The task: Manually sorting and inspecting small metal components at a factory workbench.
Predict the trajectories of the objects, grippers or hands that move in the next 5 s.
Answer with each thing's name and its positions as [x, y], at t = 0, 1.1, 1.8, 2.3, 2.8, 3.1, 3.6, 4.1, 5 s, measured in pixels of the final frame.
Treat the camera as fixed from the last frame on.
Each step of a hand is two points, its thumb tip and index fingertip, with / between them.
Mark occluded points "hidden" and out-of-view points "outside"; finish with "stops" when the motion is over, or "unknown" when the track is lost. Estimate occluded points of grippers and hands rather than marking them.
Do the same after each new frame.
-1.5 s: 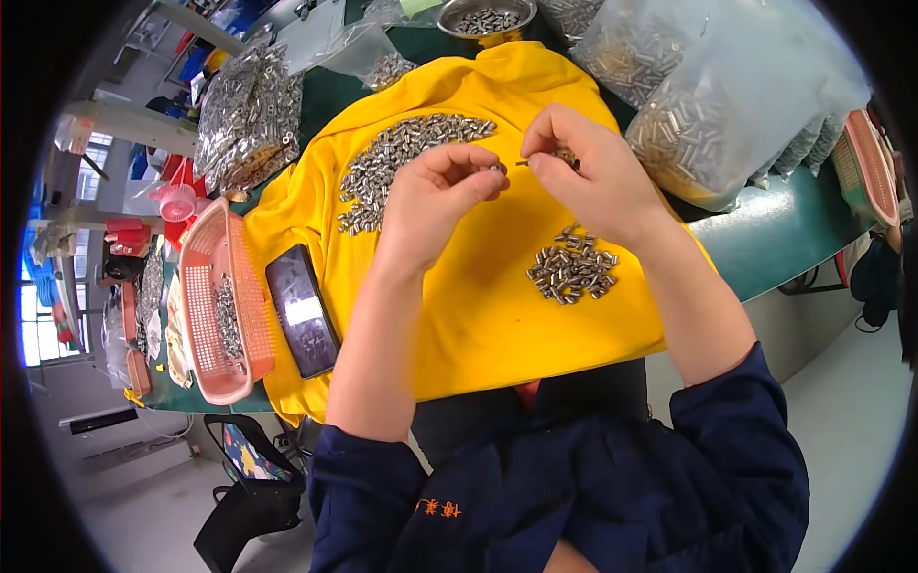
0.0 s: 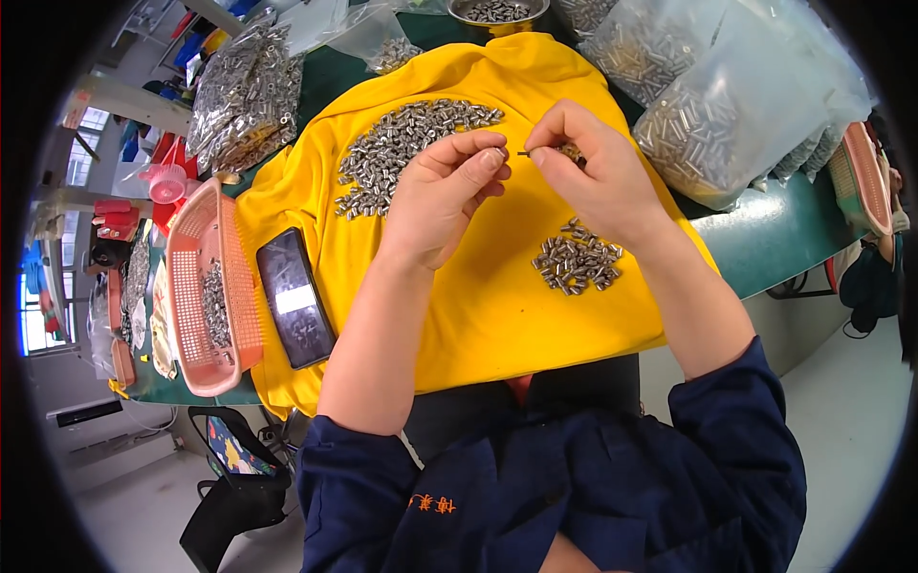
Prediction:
small brass-handled pin gauge: [556, 150] [588, 122] [569, 136] [555, 167] [551, 170] [548, 172] [560, 150] [555, 161] [546, 167]
small silver metal sleeve: [502, 152] [581, 217] hidden hidden hidden hidden hidden hidden hidden
small silver metal sleeve: hidden hidden [469, 145] [507, 173] [507, 173] [512, 175] [493, 166] [512, 169] [513, 169]
left hand: [490, 157]/[498, 142] [538, 209]/[550, 176] [459, 157]/[460, 142] [505, 181]/[503, 163] [505, 182]/[503, 164] [506, 181]/[507, 165] [489, 184]/[497, 170] [497, 172]/[502, 157] [505, 173]/[510, 156]
right hand: [543, 153]/[543, 146] [572, 122]/[568, 116] [552, 138]/[548, 129] [537, 170]/[535, 164] [537, 172]/[536, 166] [535, 174]/[536, 168] [547, 149]/[547, 144] [540, 164]/[538, 155] [533, 174]/[535, 168]

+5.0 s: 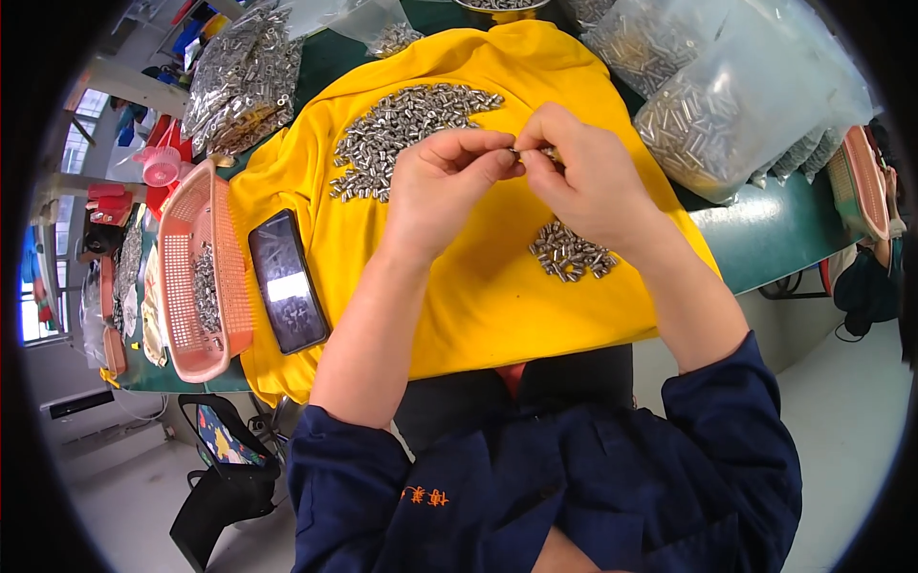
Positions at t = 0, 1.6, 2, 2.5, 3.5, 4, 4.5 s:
small brass-handled pin gauge: [545, 152] [549, 161] [549, 152] [550, 154] [583, 119] [574, 129] [562, 139]
small silver metal sleeve: [512, 153] [517, 163] [502, 154] [510, 158] [505, 116] [531, 131] [519, 139]
left hand: [503, 157]/[509, 140] [505, 164]/[508, 150] [489, 156]/[490, 145] [497, 163]/[500, 150] [496, 121]/[499, 109] [517, 134]/[523, 121] [502, 138]/[502, 127]
right hand: [532, 158]/[534, 152] [539, 157]/[537, 149] [544, 144]/[542, 139] [536, 156]/[535, 145] [571, 121]/[570, 114] [561, 134]/[557, 126] [555, 137]/[556, 129]

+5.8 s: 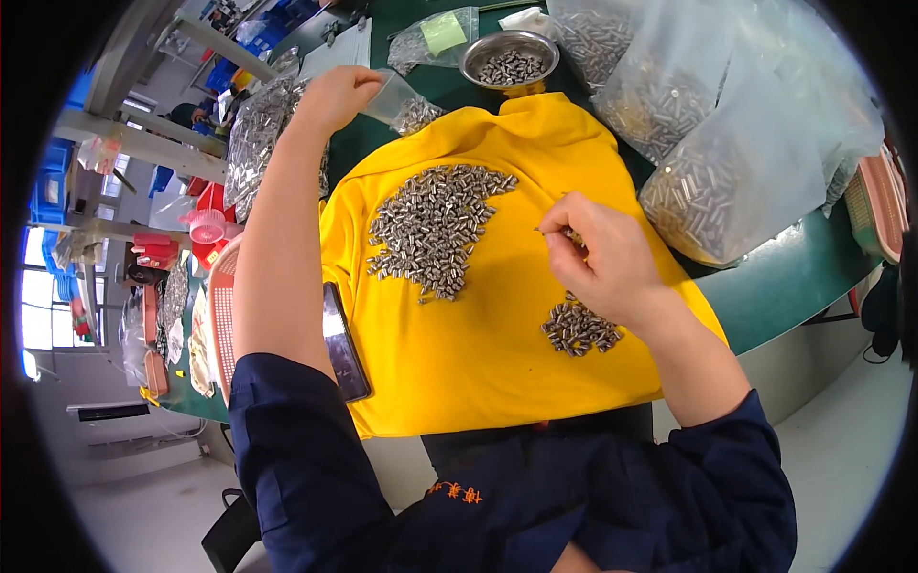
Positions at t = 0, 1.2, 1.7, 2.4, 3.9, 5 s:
small brass-handled pin gauge: [568, 235] [551, 234] [548, 245] [545, 254] stops
left hand: [373, 85]/[373, 77] [431, 219]/[434, 212] [497, 252]/[502, 236] [507, 260]/[512, 247] [512, 262]/[513, 249] [506, 255]/[510, 244]
right hand: [556, 240]/[557, 229] [539, 236]/[539, 230] [538, 247]/[534, 239] [537, 259]/[535, 253] stops

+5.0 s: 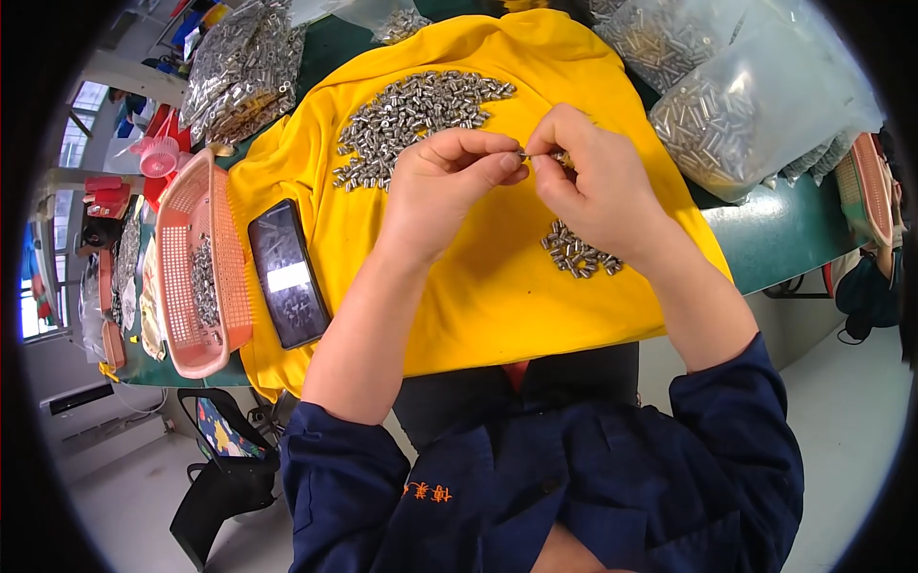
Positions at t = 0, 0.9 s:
small brass-handled pin gauge: [555, 156] [589, 109]
left hand: [505, 155]/[510, 145] [470, 121]/[472, 112]
right hand: [542, 159]/[543, 151] [572, 106]/[571, 98]

